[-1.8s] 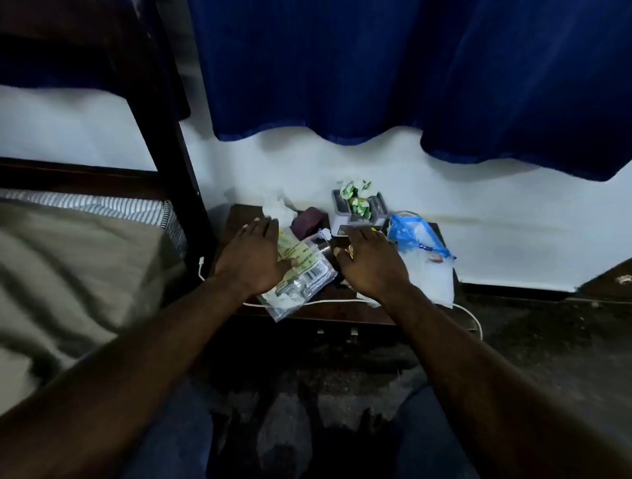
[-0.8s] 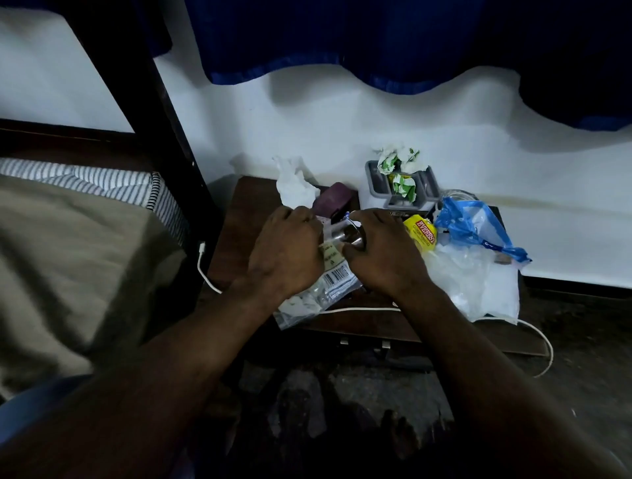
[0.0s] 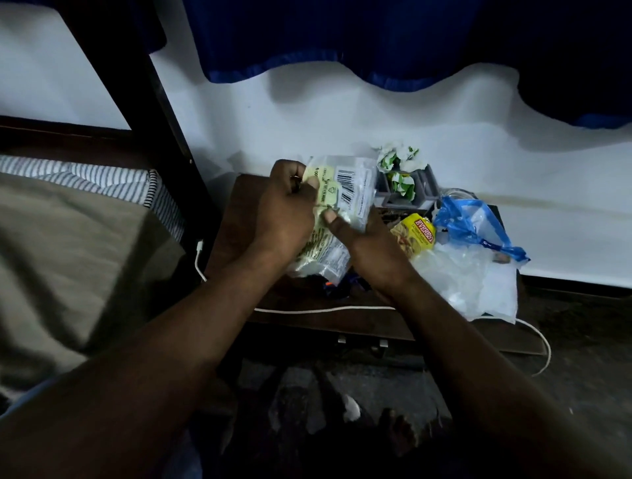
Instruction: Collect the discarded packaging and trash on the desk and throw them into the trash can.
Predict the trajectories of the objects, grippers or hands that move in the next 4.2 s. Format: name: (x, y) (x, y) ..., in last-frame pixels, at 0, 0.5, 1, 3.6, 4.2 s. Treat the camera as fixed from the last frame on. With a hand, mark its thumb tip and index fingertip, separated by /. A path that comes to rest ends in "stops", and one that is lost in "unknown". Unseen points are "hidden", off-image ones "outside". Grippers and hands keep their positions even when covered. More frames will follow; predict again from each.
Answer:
clear packet with barcode and pale green label: (334, 212) (357, 223) (351, 232) hidden (496, 255)
left hand: (310, 180)/(306, 177) (361, 229)/(359, 230) (333, 240)/(346, 242) unknown
right hand: (323, 211)/(340, 194) (361, 227)/(354, 200) (335, 226)/(347, 190) unknown

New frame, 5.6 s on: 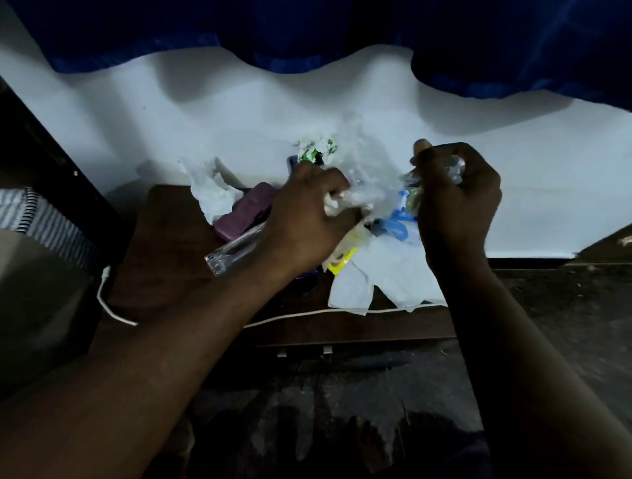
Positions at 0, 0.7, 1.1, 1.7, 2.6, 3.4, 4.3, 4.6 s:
clear packet with barcode and pale green label: (439, 176) (417, 194) (410, 189) (399, 180) (429, 172) (416, 203) (400, 215) (361, 225)
clear crumpled plastic bag: (363, 178) (326, 197) (330, 206) (325, 197) (302, 253) (328, 274) (309, 231) (286, 232)
blue plastic wrapper: (397, 217) (397, 217) (394, 200) (381, 176) (383, 199) (386, 221) (376, 217) (338, 223)
yellow snack packet: (346, 252) (346, 252) (346, 252) (346, 252) (346, 252) (352, 243) (327, 186) (298, 176)
left hand: (366, 208)/(348, 197) (311, 194)/(310, 195) (288, 185)/(302, 165) (319, 176)/(308, 161) (343, 193)/(321, 206) (336, 234)/(326, 227) (311, 170)/(300, 137) (282, 176)/(296, 170)
right hand: (427, 139)/(419, 168) (396, 201)/(391, 188) (397, 240)/(398, 230) (363, 178)/(411, 159) (405, 169)/(426, 159) (414, 178)/(413, 167) (392, 166)/(387, 167) (346, 169)/(347, 183)

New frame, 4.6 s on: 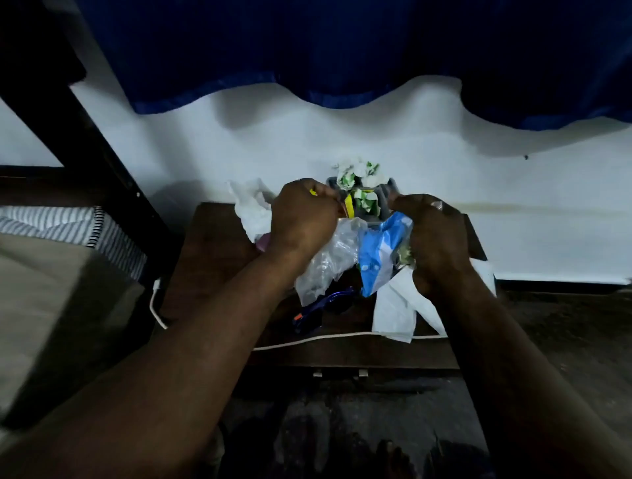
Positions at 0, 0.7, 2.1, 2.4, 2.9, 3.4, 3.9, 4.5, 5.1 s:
clear crumpled plastic bag: (331, 257) (224, 264) (343, 274) (416, 322) outside outside outside outside (606, 466)
blue plastic wrapper: (381, 249) (300, 262) (339, 315) hidden hidden hidden hidden hidden hidden
yellow snack packet: (346, 204) (245, 233) (356, 257) (515, 357) outside outside outside hidden hidden
large crumpled white tissue: (252, 207) (255, 208) (346, 214) (461, 248) outside outside outside outside outside
left hand: (326, 202)/(340, 196) (240, 216)/(246, 190) (343, 203)/(345, 218) (418, 219)/(434, 219) outside outside outside/(591, 469) outside/(563, 465) outside/(595, 418)
right hand: (391, 197)/(391, 209) (301, 213)/(293, 208) (346, 199)/(331, 208) (441, 252)/(439, 235) outside outside outside outside outside

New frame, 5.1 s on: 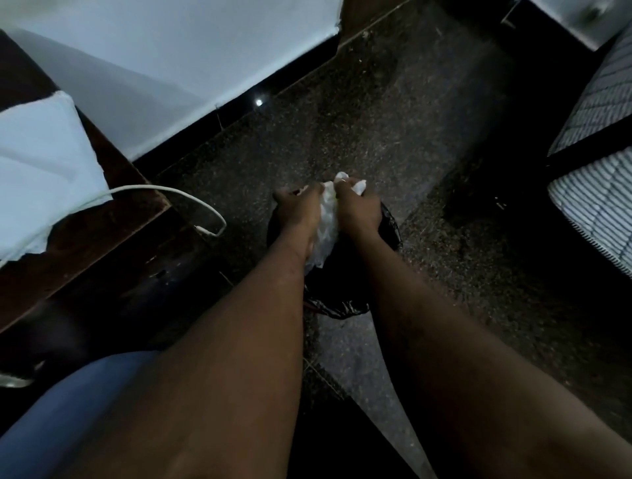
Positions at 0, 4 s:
clear crumpled plastic bag: (324, 227) (307, 275)
large crumpled white tissue: (348, 184) (328, 241)
left hand: (321, 179)/(307, 191) (266, 256)/(228, 254)
right hand: (337, 179)/(336, 186) (329, 283)/(329, 268)

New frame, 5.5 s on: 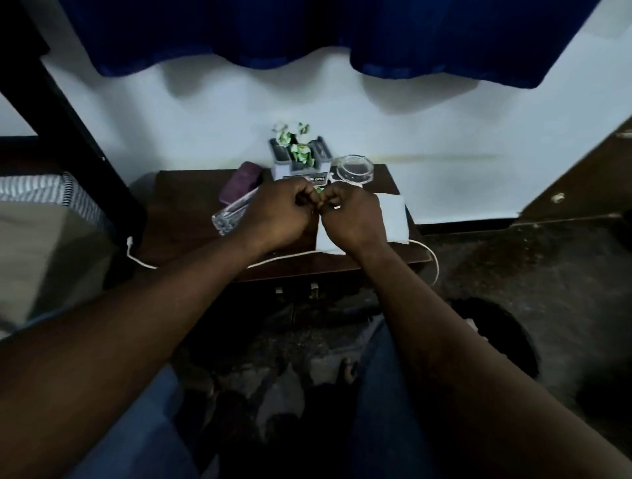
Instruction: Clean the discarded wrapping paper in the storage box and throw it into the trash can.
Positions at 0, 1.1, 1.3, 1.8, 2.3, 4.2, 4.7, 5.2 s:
crumpled green and white wrapper: (283, 135) (283, 131) (282, 134) (265, 124) (275, 127) hidden hidden hidden
crumpled green and white wrapper: (303, 132) (303, 132) (303, 132) (303, 132) (303, 132) (318, 168) (323, 172) (328, 177)
crumpled green and white wrapper: (301, 153) (301, 153) (301, 153) (301, 153) (301, 153) (287, 146) hidden hidden
left hand: (308, 210)/(321, 206) (281, 154)/(290, 135) (282, 146)/(281, 126) (273, 129)/(272, 119) (266, 121)/(277, 130) (281, 119)/(280, 139) (263, 162)/(263, 161) (262, 183)/(265, 180)
right hand: (321, 208)/(317, 204) (308, 165)/(301, 161) (306, 164)/(299, 162) (311, 160)/(306, 160) (298, 177)/(303, 175) (329, 158)/(334, 161) unknown

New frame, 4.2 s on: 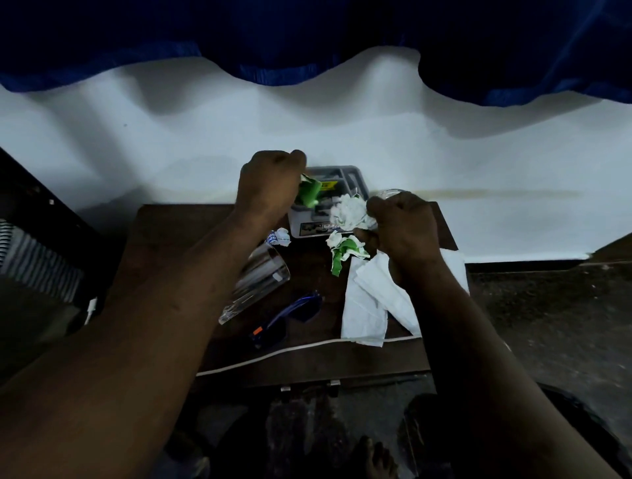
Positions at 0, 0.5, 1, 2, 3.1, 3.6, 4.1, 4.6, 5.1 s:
crumpled green and white wrapper: (350, 212) (355, 219) (360, 226) hidden (349, 244) (369, 238) (390, 232) hidden hidden
crumpled green and white wrapper: (346, 250) (346, 250) (346, 250) (346, 250) (346, 250) (357, 244) (369, 239) (355, 220) (312, 211)
left hand: (303, 154)/(299, 180) (274, 207)/(274, 205) (271, 234)/(276, 226) (269, 223)/(270, 215) (305, 225)/(291, 223) unknown

